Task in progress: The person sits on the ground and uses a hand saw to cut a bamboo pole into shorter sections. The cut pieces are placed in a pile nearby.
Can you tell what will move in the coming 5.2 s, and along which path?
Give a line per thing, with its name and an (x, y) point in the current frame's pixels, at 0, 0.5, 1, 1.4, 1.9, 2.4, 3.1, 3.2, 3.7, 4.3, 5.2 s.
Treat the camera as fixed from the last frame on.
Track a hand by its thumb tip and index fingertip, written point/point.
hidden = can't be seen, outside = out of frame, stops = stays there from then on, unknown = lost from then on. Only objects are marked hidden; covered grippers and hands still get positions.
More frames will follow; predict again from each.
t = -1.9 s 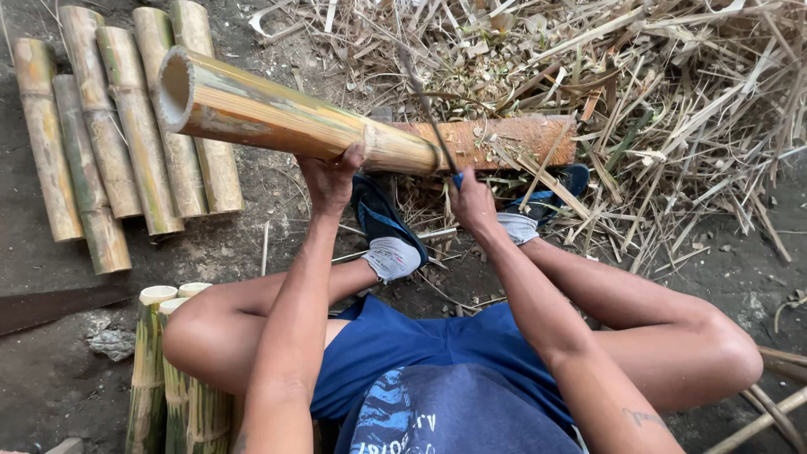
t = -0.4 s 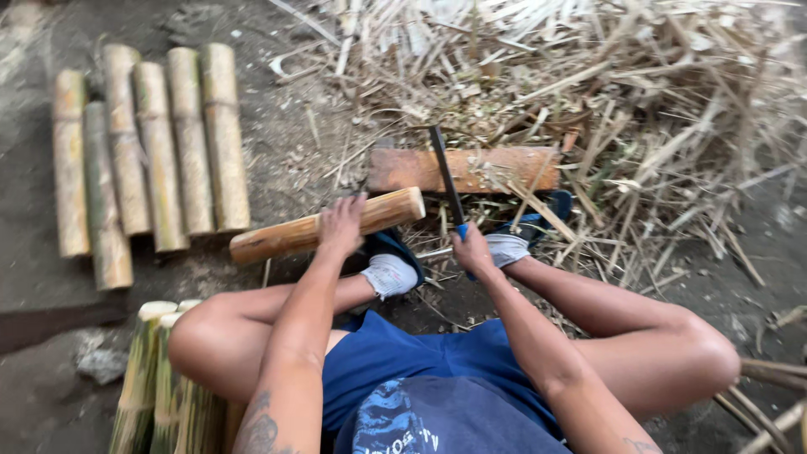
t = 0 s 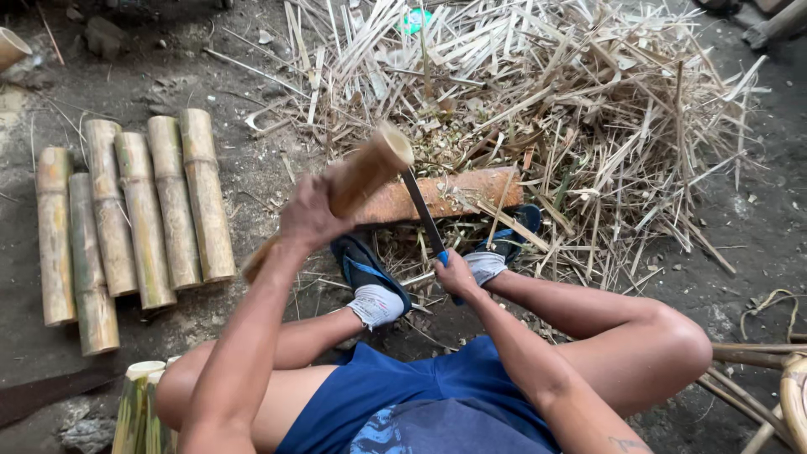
shaved bamboo tube: (334, 199) (298, 163) (266, 169) (272, 168) (266, 173) (276, 170) (280, 172) (277, 171) (278, 174) (273, 181) (272, 181)
machete with blue handle: (426, 221) (428, 224) (407, 156) (402, 158) (397, 163) (388, 163) (405, 167) (411, 157) (402, 163) (403, 170) (403, 180)
left hand: (350, 217)/(335, 179) (339, 184)/(278, 159) (315, 186)/(262, 166) (321, 182)/(260, 167) (317, 192)/(262, 173) (332, 192)/(280, 169) (339, 191)/(272, 177) (337, 190)/(271, 180) (340, 196)/(281, 176) (331, 198)/(271, 182) (330, 203)/(282, 181)
right hand: (435, 261)/(443, 261) (434, 260)/(445, 258) (419, 229)/(428, 214) (419, 219)/(428, 208) (421, 230)/(429, 223) (412, 221)/(420, 214) (423, 233)/(432, 225) (421, 230)/(431, 219) (423, 234)/(431, 228) stops

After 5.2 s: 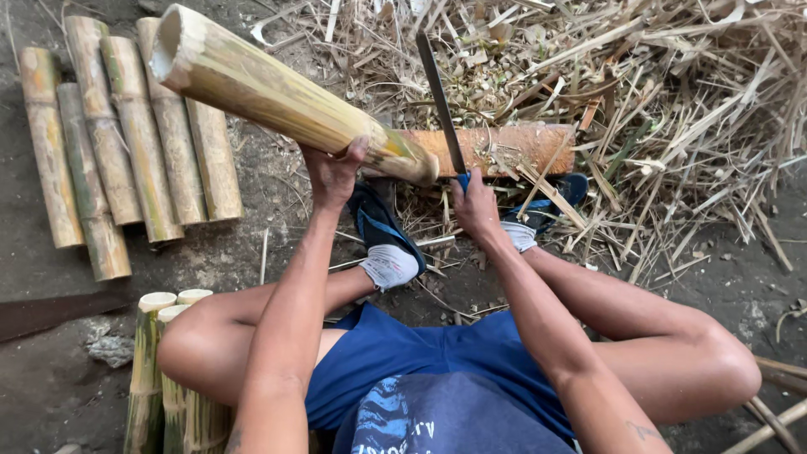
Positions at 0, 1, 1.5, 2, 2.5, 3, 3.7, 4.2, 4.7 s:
shaved bamboo tube: (300, 110) (298, 111) (294, 106) (300, 111) (303, 115) (304, 111) (290, 115) stops
machete with blue handle: (445, 122) (441, 157) (430, 135) (436, 141) (431, 143) (433, 148) (447, 94) (435, 93) (439, 94)
left hand: (365, 143)/(311, 110) (347, 137)/(278, 107) (352, 137)/(286, 105) (355, 140)/(285, 109) (355, 143)/(303, 108) (356, 143)/(299, 105) (351, 140)/(280, 120) (348, 138)/(276, 122) (351, 142)/(290, 113)
right hand: (454, 185)/(467, 178) (449, 202)/(460, 198) (445, 182)/(456, 180) (444, 184)/(457, 181) (447, 188)/(458, 184) (447, 192)/(458, 188) (453, 172)/(462, 162) (447, 174)/(457, 166) (452, 176)/(462, 171)

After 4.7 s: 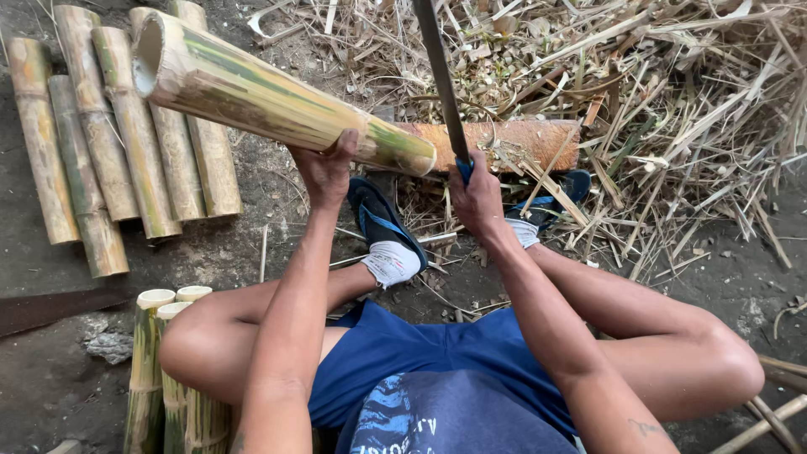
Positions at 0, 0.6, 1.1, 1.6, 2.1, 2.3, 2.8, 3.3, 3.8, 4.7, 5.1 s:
shaved bamboo tube: (290, 108) (300, 108) (297, 109) (310, 105) (298, 115) (299, 115) (303, 119) (292, 108) (292, 114) (299, 119) (294, 120)
machete with blue handle: (445, 91) (440, 112) (442, 129) (427, 119) (449, 94) (451, 98) (438, 144) (438, 105) (440, 127) (437, 140) (441, 144)
left hand: (356, 139)/(294, 108) (359, 142)/(305, 108) (353, 137)/(291, 106) (368, 134)/(305, 99) (349, 144)/(312, 108) (351, 142)/(313, 106) (351, 149)/(306, 110) (364, 135)/(283, 117) (366, 138)/(286, 122) (368, 147)/(302, 119) (359, 152)/(291, 125)
right hand: (456, 175)/(467, 170) (452, 179)/(462, 176) (453, 191)/(461, 183) (445, 176)/(455, 169) (461, 171)/(471, 166) (457, 175)/(468, 168) (450, 187)/(462, 184) (452, 183)/(462, 176) (449, 185)/(461, 179) (448, 184)/(461, 181) (446, 189)/(455, 187)

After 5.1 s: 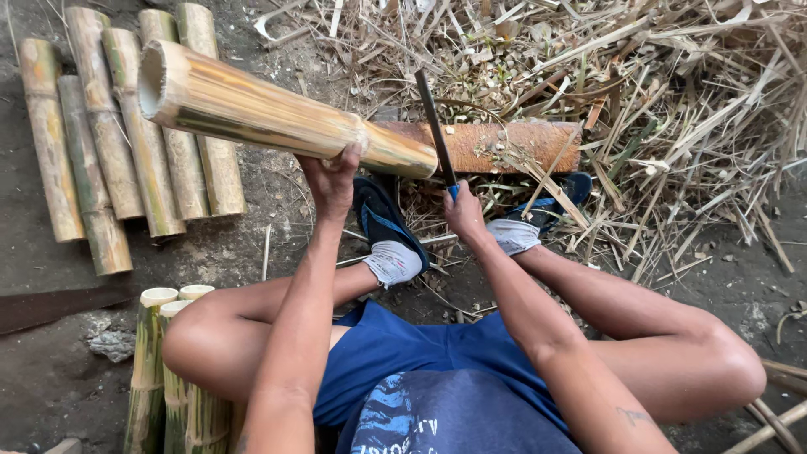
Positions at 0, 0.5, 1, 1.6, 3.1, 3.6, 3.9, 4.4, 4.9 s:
machete with blue handle: (440, 144) (450, 92) (448, 93) (439, 103) (444, 129) (435, 116) (433, 124) (437, 112) (445, 140)
left hand: (357, 153)/(291, 127) (358, 135)/(277, 124) (356, 135)/(278, 124) (361, 129)/(276, 124) (357, 143)/(307, 118) (360, 141)/(311, 114) (356, 141)/(309, 115) (360, 147)/(324, 114) (361, 150)/(317, 115)
right hand: (445, 189)/(454, 187) (457, 180)/(468, 170) (457, 177)/(469, 172) (447, 183)/(458, 177) (454, 187)/(464, 178) (450, 172)/(461, 171) (447, 181)/(459, 175) (452, 177)/(463, 172) (454, 183)/(465, 180)

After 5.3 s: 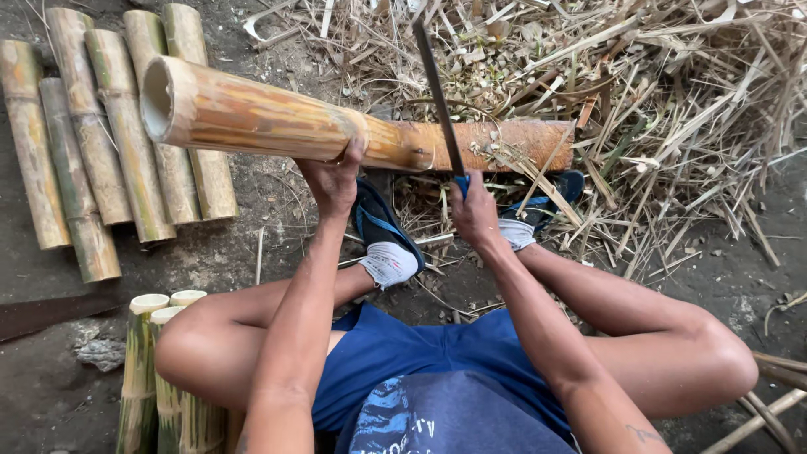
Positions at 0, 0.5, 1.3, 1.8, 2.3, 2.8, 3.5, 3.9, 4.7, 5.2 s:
shaved bamboo tube: (293, 126) (290, 118) (294, 120) (307, 117) (300, 117) (292, 121) (301, 119) (295, 129) (291, 130) (306, 126)
machete with blue handle: (444, 117) (429, 120) (430, 129) (433, 123) (436, 129) (441, 94) (438, 117) (456, 91) (444, 145) (442, 122)
left hand: (360, 144)/(300, 117) (362, 141)/(305, 116) (363, 149)/(333, 122) (375, 154)/(326, 118) (377, 139)/(300, 123) (371, 147)/(300, 124) (380, 145)/(309, 121) (374, 145)/(293, 131) (365, 152)/(287, 128) (379, 151)/(311, 122)
right hand: (456, 186)/(463, 182) (444, 176)/(455, 175) (451, 174)/(462, 171) (444, 181)/(458, 179) (451, 180)/(464, 176) (454, 179)/(465, 170) (447, 176)/(461, 171) (454, 169)/(465, 161) (451, 193)/(463, 189) (450, 170)/(461, 169)

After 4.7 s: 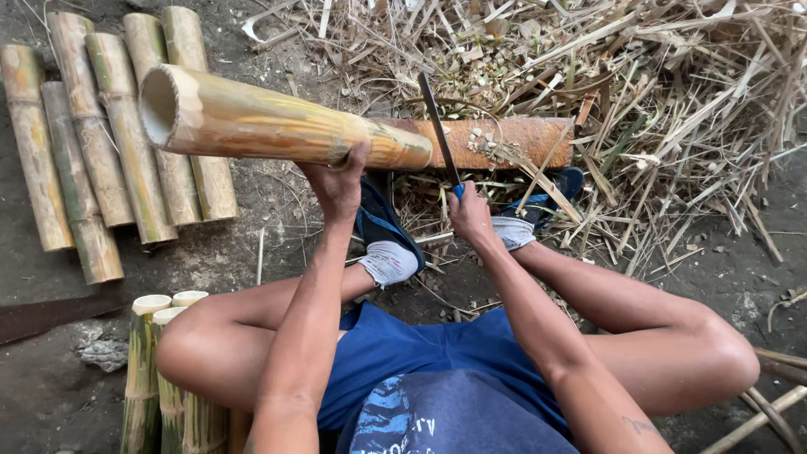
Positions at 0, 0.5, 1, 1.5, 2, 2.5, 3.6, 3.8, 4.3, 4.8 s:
shaved bamboo tube: (290, 129) (304, 125) (309, 125) (302, 129) (293, 123) (300, 122) (297, 120) (292, 132) (157, 149) (111, 359)
machete with blue handle: (443, 144) (440, 121) (449, 122) (453, 133) (458, 90) (439, 97) (432, 120) (447, 143) (400, 124) (179, 188)
left hand: (363, 149)/(286, 127) (377, 148)/(309, 121) (381, 142)/(304, 121) (369, 145)/(292, 128) (367, 140)/(294, 122) (375, 141)/(298, 119) (363, 157)/(335, 122) (337, 158)/(293, 125) (221, 173)/(147, 150) (159, 346)/(72, 325)
right hand: (450, 192)/(462, 188) (448, 168)/(459, 167) (455, 172)/(469, 169) (454, 183)/(467, 181) (457, 169)/(470, 159) (449, 174)/(462, 168) (451, 180)/(462, 174) (455, 189)/(466, 187) (427, 183)/(438, 175) (275, 226)/(285, 214)

